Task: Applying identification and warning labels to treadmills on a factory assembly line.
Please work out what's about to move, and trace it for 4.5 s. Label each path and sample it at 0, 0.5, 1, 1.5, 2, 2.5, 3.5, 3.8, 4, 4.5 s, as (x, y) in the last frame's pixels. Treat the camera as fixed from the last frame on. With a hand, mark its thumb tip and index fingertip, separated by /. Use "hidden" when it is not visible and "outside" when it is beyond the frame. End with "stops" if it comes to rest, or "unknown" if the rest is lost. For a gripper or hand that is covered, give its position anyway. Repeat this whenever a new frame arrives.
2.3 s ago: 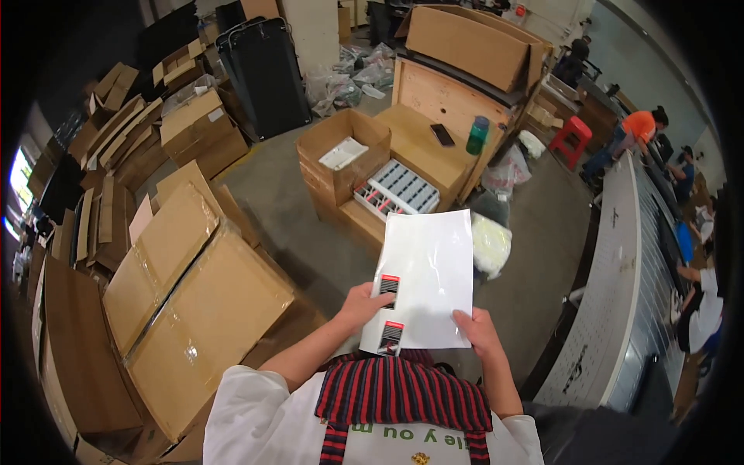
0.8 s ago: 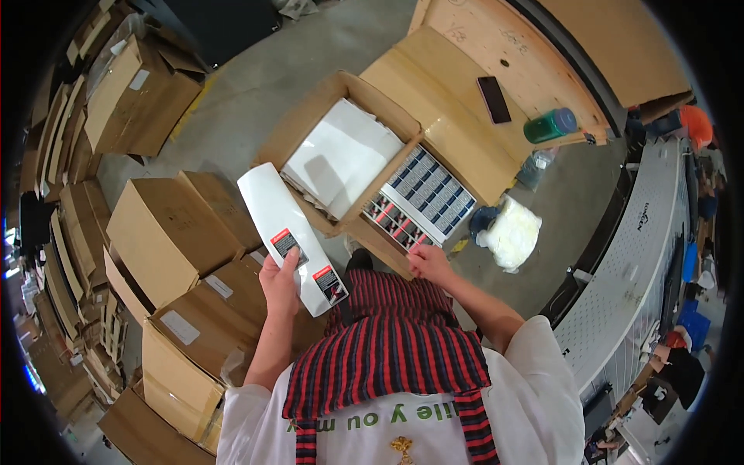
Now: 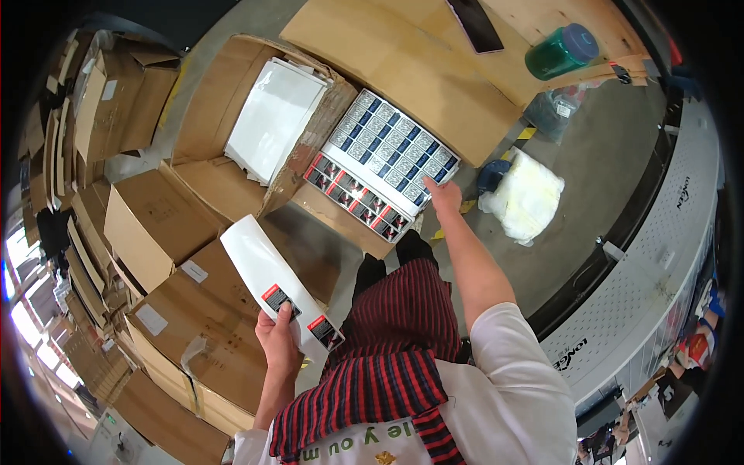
white backing sheet for warning labels: (274, 282) (268, 291) (266, 293) (263, 296) (275, 294) (280, 297) (288, 301) (289, 304) (287, 308) (263, 338)
sheet of blue QR-code labels: (389, 151) (394, 150) (392, 149) (387, 149) (391, 149) (393, 148) (386, 147) (389, 145) (387, 143) (337, 289)
red and black warning label: (279, 302) (274, 306) (272, 308) (269, 310) (281, 309) (287, 311) (294, 313) (296, 317) (295, 321) (274, 345)
right hand: (428, 181)/(439, 192) (437, 183)/(442, 196) (431, 177)/(432, 185) (428, 161)/(435, 171) (426, 172)/(434, 191) (416, 169)/(433, 181) (405, 180)/(410, 174) (395, 166)/(404, 161) (390, 152)/(404, 145) (312, 381)/(300, 367)

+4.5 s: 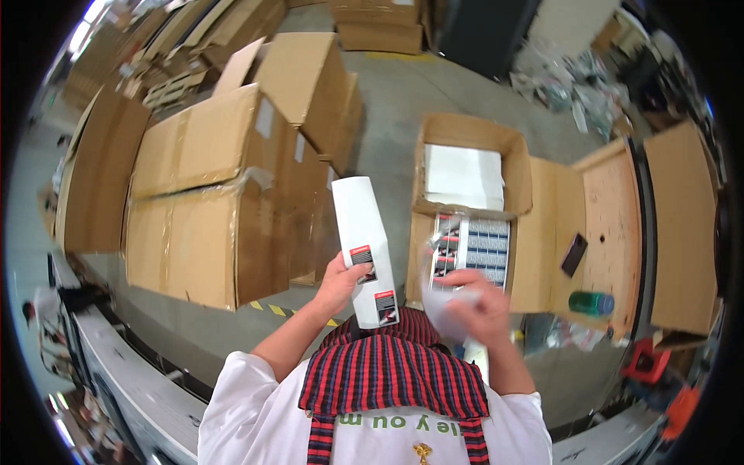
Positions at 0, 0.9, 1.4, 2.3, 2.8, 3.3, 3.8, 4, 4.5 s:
white backing sheet for warning labels: (364, 249) (213, 405) (170, 424) (134, 424) (102, 417) (114, 411) (119, 432) (127, 441) (132, 452)
sheet of blue QR-code labels: (445, 282) (217, 388) (173, 390) (128, 392) (125, 409) (113, 399) (118, 419) (122, 427) (126, 437)
red and black warning label: (363, 262) hidden hidden hidden (105, 412) (115, 408) (118, 426) (122, 433) (127, 442)
left hand: (368, 266)/(369, 251) (212, 396)/(208, 385) (173, 415)/(170, 409) (134, 417)/(133, 414) (123, 421)/(124, 419) (115, 418)/(118, 416) (119, 430)/(122, 429) (121, 435)/(124, 434) (127, 444)/(130, 443)
right hand: (450, 304)/(452, 290) (223, 394)/(211, 390) (156, 374)/(156, 373) (125, 402)/(129, 403) (100, 403)/(101, 405) (111, 398)/(109, 399) (118, 423)/(118, 423) (120, 429)/(120, 430) (125, 440)/(126, 442)

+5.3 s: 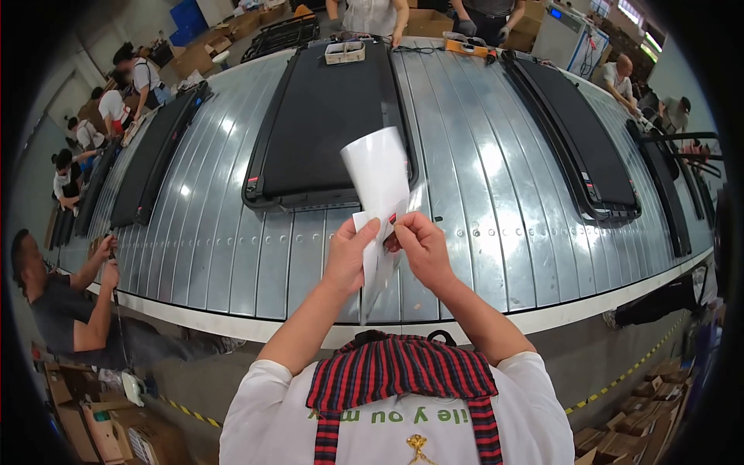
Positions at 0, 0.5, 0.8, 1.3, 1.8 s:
white backing sheet for warning labels: (380, 192) (361, 217) (395, 198) (408, 203) (397, 236)
sheet of blue QR-code labels: (379, 270) (380, 260) (414, 238) (392, 266) (408, 281)
red and black warning label: (393, 232) (397, 210) (361, 238) hidden hidden
left hand: (377, 221)/(384, 216) (359, 216)/(362, 215) (383, 218)/(384, 215) (383, 229)/(387, 227) (382, 243)/(384, 236)
right hand: (397, 226)/(394, 231) (420, 210)/(417, 213) (363, 258)/(360, 249) (380, 251)/(364, 240) (447, 252)/(458, 228)

